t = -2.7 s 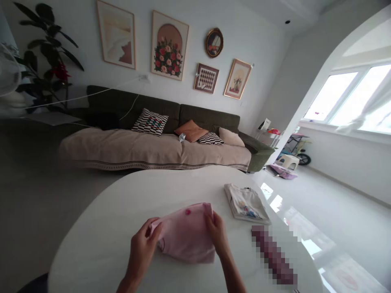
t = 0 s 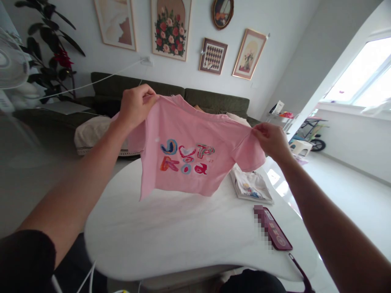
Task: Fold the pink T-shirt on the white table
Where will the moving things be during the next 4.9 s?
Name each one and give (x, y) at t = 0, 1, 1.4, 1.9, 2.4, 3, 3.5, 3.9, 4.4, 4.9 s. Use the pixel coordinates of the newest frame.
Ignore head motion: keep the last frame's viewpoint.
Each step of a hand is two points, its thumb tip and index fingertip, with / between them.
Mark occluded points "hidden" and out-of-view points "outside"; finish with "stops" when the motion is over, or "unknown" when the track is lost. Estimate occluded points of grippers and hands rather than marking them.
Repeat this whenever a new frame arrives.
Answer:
pink T-shirt: (186, 146) (196, 152) (200, 159) (206, 163) (207, 192) (191, 210) (190, 212) (190, 212) (190, 212) (190, 205)
left hand: (160, 96)/(155, 97) (154, 99)/(152, 102) (160, 116)/(157, 117) (161, 112)/(158, 113) (129, 128)/(131, 127) (179, 194)/(181, 185) (171, 220)/(171, 206) (169, 220)/(170, 207) (173, 206)/(174, 195) (174, 205)/(174, 194)
right hand: (254, 131)/(252, 133) (258, 122)/(256, 120) (262, 124)/(266, 124) (298, 122)/(295, 117) (287, 149)/(281, 150) (208, 204)/(206, 195) (212, 227)/(217, 215) (214, 228)/(219, 216) (227, 207)/(226, 206) (227, 183)/(226, 188)

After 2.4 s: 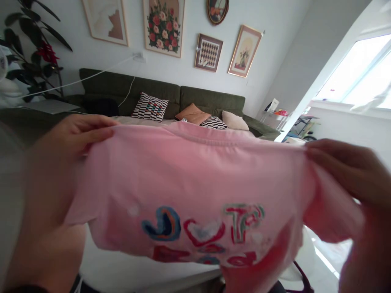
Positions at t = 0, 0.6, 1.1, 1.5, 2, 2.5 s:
pink T-shirt: (205, 199) (188, 214) (188, 215) (188, 215) (188, 215) (187, 208)
left hand: (116, 132)/(120, 129) (176, 198)/(177, 188) (167, 225)/(168, 210) (166, 225)/(167, 211) (170, 210)/(170, 199) (170, 209)/(170, 197)
right hand: (289, 152)/(282, 152) (206, 207)/(204, 197) (210, 231)/(215, 218) (212, 231)/(218, 218) (225, 209)/(224, 207) (224, 184)/(223, 188)

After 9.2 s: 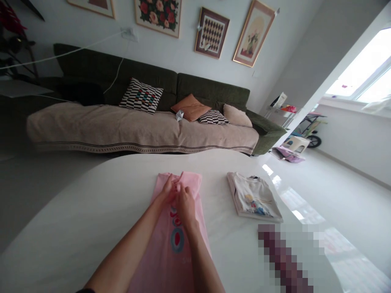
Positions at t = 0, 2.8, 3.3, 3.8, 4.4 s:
left hand: (183, 178)/(184, 180) (174, 195)/(172, 194) (181, 192)/(184, 187) (192, 205)/(191, 188) (190, 204)/(189, 187)

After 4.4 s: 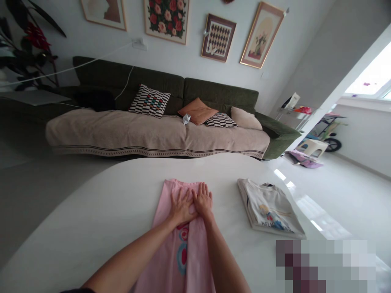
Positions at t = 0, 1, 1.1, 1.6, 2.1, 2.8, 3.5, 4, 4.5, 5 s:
pink T-shirt: (182, 236) (182, 236) (182, 236) (181, 262) (183, 278) (180, 265) (177, 286) stops
left hand: (198, 213)/(197, 194) (193, 264)/(190, 230) outside outside outside (162, 224)/(166, 227) (178, 243)/(183, 227) (184, 251)/(187, 229) (185, 251)/(188, 230) outside/(155, 266)
right hand: (200, 194)/(199, 191) outside outside outside outside (208, 230)/(209, 235) (195, 241)/(196, 224) (187, 257)/(197, 235) outside/(210, 290) outside/(192, 282)

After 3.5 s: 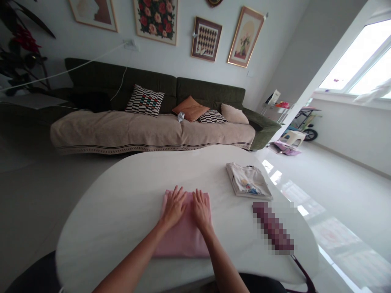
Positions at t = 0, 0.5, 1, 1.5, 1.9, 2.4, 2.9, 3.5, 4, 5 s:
pink T-shirt: (185, 223) (185, 223) (185, 223) (185, 223) (185, 226) (192, 182) (188, 221) (189, 223) (189, 233) (187, 241)
left hand: (183, 204)/(186, 194) (188, 209)/(188, 197) (188, 209)/(189, 197) (167, 235)/(169, 218) (169, 197)/(168, 192) (167, 188)/(166, 183) (170, 226)/(176, 220) (186, 271)/(193, 257) (190, 247)/(191, 225) (169, 205)/(172, 199)
right hand: (195, 202)/(194, 193) (190, 211)/(196, 199) (201, 244)/(206, 227) (189, 243)/(194, 224) (206, 197)/(208, 193) (217, 181)/(218, 179) (200, 246)/(192, 241) (230, 237)/(224, 229) (219, 212)/(219, 213) (213, 232)/(212, 229)

